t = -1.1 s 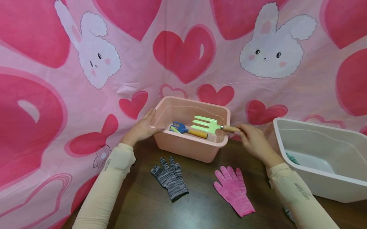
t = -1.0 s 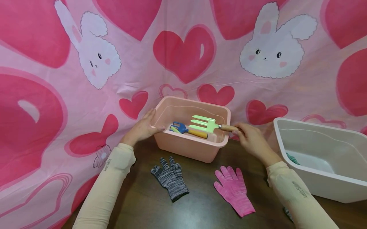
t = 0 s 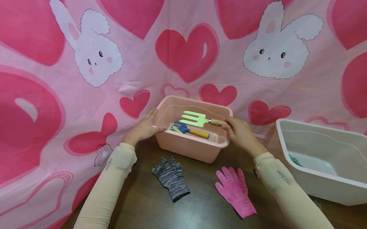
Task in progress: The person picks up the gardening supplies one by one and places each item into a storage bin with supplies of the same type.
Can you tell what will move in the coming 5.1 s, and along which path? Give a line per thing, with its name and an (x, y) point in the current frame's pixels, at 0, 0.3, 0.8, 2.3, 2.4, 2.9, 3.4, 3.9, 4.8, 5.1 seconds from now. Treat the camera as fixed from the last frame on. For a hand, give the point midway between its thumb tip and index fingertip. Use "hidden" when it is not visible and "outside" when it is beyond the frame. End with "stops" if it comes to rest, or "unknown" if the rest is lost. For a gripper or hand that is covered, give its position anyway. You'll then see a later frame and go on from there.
light green garden fork with wooden handle: (205, 121) (204, 119) (199, 115) (191, 111) (191, 111) hidden hidden hidden (192, 135) (192, 135)
right hand: (224, 126) (223, 124) (217, 118) (206, 113) (204, 112) unknown

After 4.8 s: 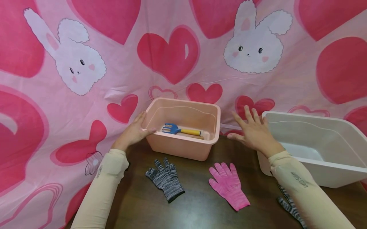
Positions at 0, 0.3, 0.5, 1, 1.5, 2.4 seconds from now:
right hand: (232, 124) (237, 124) (242, 125) (255, 127) (270, 129) (306, 133)

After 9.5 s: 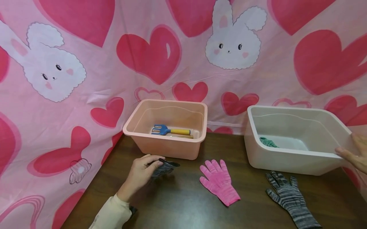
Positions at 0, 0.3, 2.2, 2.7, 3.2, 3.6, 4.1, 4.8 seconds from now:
gray and black knit glove: (163, 168) (172, 168) (245, 143) (264, 134) (279, 129) (289, 125) (300, 118) (272, 138)
left hand: (163, 162) (171, 159) (246, 130) (265, 121) (279, 115) (288, 110) (298, 105) (267, 104)

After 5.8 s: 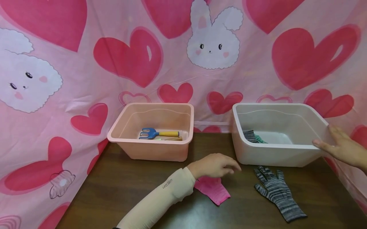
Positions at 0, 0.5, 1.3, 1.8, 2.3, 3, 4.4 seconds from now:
pink knit glove: (212, 187) (212, 187) (217, 183) (225, 185) (236, 185) (247, 181) (271, 163)
left hand: (238, 174) (225, 196) (232, 191) (239, 183) (244, 176) (249, 169) (269, 148)

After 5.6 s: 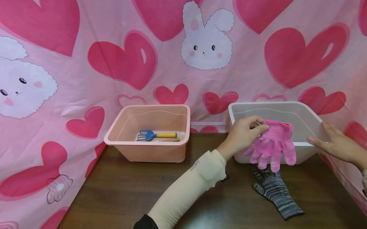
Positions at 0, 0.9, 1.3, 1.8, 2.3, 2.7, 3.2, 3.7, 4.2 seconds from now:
pink knit glove: (272, 142) (282, 127) (282, 119) (281, 111) (276, 115) (257, 137) stops
left hand: (270, 127) (274, 113) (271, 104) (270, 96) (267, 98) (261, 107) (297, 139) (315, 195) (305, 212)

